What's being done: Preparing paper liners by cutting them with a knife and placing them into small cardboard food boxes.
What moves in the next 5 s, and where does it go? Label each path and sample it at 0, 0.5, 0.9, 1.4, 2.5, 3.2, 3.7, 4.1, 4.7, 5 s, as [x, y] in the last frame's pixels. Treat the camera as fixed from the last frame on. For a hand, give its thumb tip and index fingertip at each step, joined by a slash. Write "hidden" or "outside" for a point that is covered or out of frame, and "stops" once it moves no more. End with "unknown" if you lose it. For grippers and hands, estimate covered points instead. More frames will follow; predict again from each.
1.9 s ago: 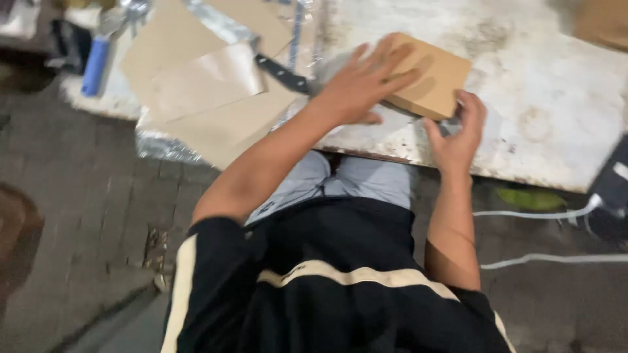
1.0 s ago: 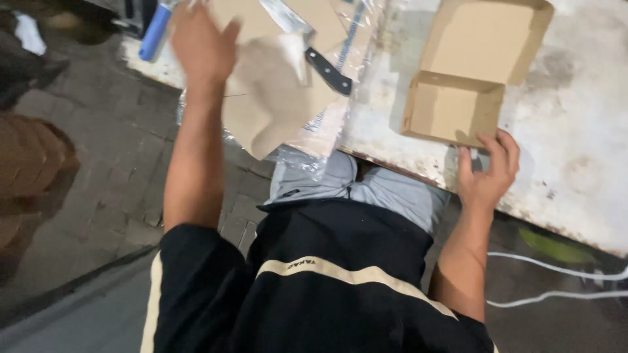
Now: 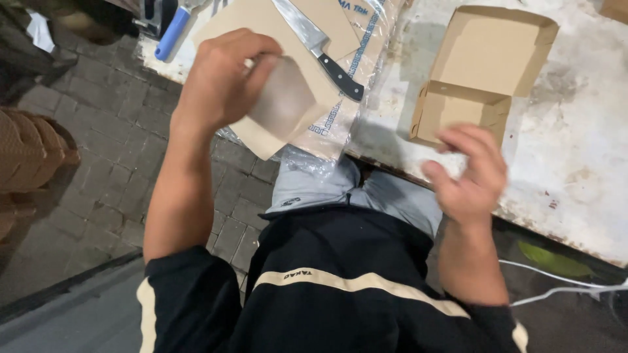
small brown cardboard food box: [478, 83] [478, 83] [478, 83] [478, 83] [478, 93] [480, 95] [477, 120] [462, 118] [452, 109] outside
small glossy paper liner: [285, 98] [333, 183] [373, 179] [391, 158] [466, 123] [464, 130] [464, 130] hidden hidden hidden
left hand: [270, 58]/[278, 55] [366, 123]/[354, 130] [409, 146]/[398, 156] [410, 113]/[407, 121] [422, 151]/[410, 124] [449, 116]/[441, 94] [432, 98]/[461, 89] [417, 151]/[433, 132] [410, 131]/[416, 124] [357, 130]/[356, 117]
right hand: [426, 159]/[443, 134] [410, 130]/[409, 139] [423, 176]/[432, 164] [454, 246]/[447, 226] [504, 138]/[502, 126] [495, 142]/[526, 118] [477, 151]/[544, 138] [476, 159]/[528, 137] [484, 130]/[508, 116] [591, 43]/[616, 43]

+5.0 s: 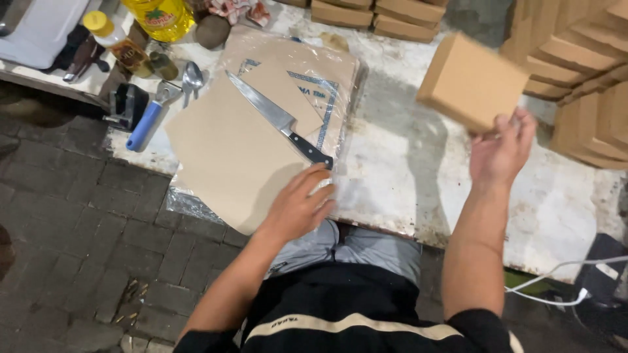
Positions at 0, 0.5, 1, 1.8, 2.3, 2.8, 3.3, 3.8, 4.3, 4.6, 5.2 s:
small brown cardboard food box: [473, 83] outside outside hidden hidden hidden hidden hidden hidden hidden hidden
black-handled kitchen knife: [281, 121] [281, 121] [281, 121] [281, 119] [395, 136] [408, 149] stops
brown paper sheet cut to a liner: [238, 162] [238, 162] [238, 162] [242, 154] [259, 154] [283, 162] [267, 160] [276, 169] stops
left hand: [335, 202]/[333, 191] [263, 210]/[261, 197] [252, 198]/[247, 189] [289, 191]/[270, 162] [295, 206]/[298, 195] [340, 221]/[323, 189] [284, 214]/[293, 211] [260, 214]/[259, 205] [239, 187]/[233, 188] [237, 188]/[231, 191] [234, 189]/[231, 193]
right hand: [496, 118]/[513, 117] outside outside [313, 161]/[308, 139] [407, 194]/[413, 175] [407, 200]/[413, 181] [358, 199]/[369, 167] [328, 175]/[330, 169] [314, 162]/[320, 142] [308, 158]/[318, 141] [308, 156]/[320, 142]

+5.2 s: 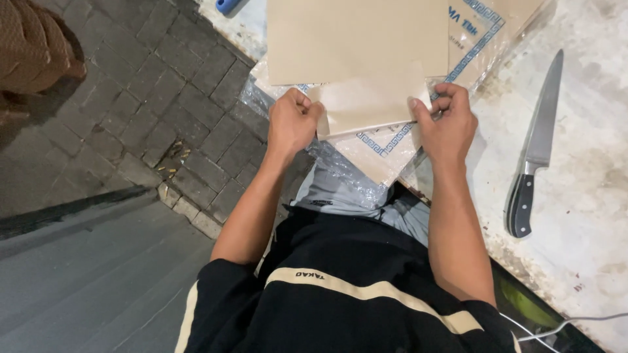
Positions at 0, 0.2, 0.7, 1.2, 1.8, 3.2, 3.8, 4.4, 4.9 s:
black-handled kitchen knife: [539, 147] [539, 147] [539, 147] [539, 147] [539, 147] [539, 147] [539, 144] [517, 148] [435, 190]
brown paper sheet cut to a liner: [371, 100] [370, 99] [375, 101] [378, 99] [380, 100] [380, 111] [370, 142] [377, 72] [376, 67]
left hand: [315, 105]/[309, 108] [317, 107]/[305, 91] [354, 137]/[355, 105] [358, 138]/[358, 101] [358, 137]/[360, 97] [328, 158]/[357, 103] [325, 169]/[337, 167] [368, 129]/[368, 126] [381, 117]/[375, 120]
right hand: [414, 102]/[438, 90] [413, 102]/[434, 92] [410, 101]/[435, 87] [414, 98]/[432, 88] [417, 98]/[432, 87] [464, 118]/[500, 76] [508, 204]/[545, 189] [489, 220]/[497, 202] [440, 262]/[453, 241]

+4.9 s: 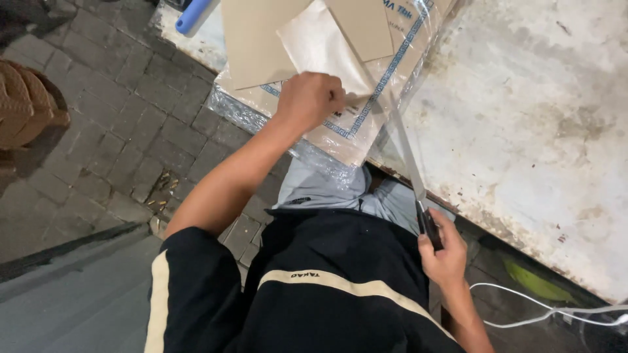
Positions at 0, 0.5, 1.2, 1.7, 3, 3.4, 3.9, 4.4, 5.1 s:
black-handled kitchen knife: [409, 167] [406, 175] [385, 139] [381, 135] [393, 145] [390, 135] [386, 117] [409, 103] [495, 106]
brown paper sheet cut to a liner: [326, 54] [331, 67] [339, 63] [338, 63] [353, 106] [349, 106] [349, 109] [347, 113] [338, 101]
left hand: [340, 100]/[335, 103] [355, 126]/[348, 119] [370, 121]/[375, 81] [371, 106]/[361, 66] [370, 114]/[354, 70] [369, 115]/[353, 71] [370, 116]/[355, 71] [368, 117]/[354, 73] [358, 114]/[353, 61]
right hand: [424, 232]/[433, 210] [427, 231]/[428, 211] [394, 194]/[398, 168] [387, 183]/[393, 154] [387, 191]/[394, 166] [385, 186]/[392, 162] [389, 175]/[394, 152] [406, 168]/[419, 143] [472, 162]/[494, 141]

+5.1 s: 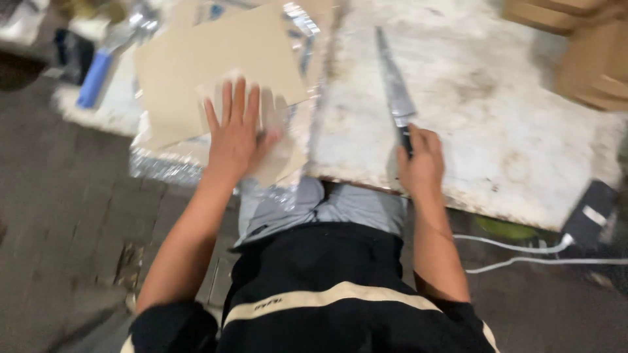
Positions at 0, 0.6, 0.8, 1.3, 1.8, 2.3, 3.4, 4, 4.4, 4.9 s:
small brown cardboard food box: hidden hidden hidden [404, 109] [388, 120] [384, 97] [388, 108] [402, 94] stops
black-handled kitchen knife: [397, 96] [404, 94] [404, 94] [404, 94] [402, 91] [494, 116] stops
brown paper sheet cut to a liner: [257, 132] [209, 68] [208, 72] [207, 77] [207, 77] [207, 77] [188, 81] [397, 127] [397, 135] [391, 137]
large brown paper sheet: [218, 64] [247, 57] [245, 56] [243, 62] stops
left hand: [283, 137]/[260, 91] [250, 141]/[245, 104] [249, 146]/[243, 109] [361, 178]/[366, 112] [364, 169]/[368, 119] [338, 39]/[346, 44] [176, 98]/[153, 68] [379, 153]/[378, 150] [378, 145]/[383, 138] [366, 113]/[371, 104]
right hand: [401, 147]/[412, 123] [622, 115]/outside unknown

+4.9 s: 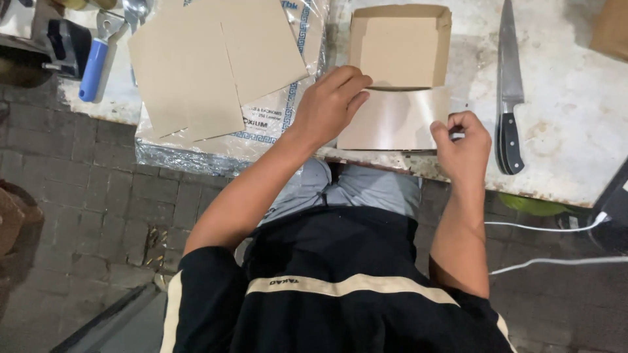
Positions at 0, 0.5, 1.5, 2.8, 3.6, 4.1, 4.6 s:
left hand: [366, 95]/[371, 85] [361, 163]/[350, 140] [357, 54]/[328, 23] [357, 155]/[346, 114] [241, 160]/[227, 143] [272, 146]/[258, 117] [290, 156]/[279, 130]
right hand: [437, 124]/[448, 129] [422, 133]/[428, 131] [404, 156]/[434, 129] [451, 91]/[461, 98] outside outside [603, 31]/outside

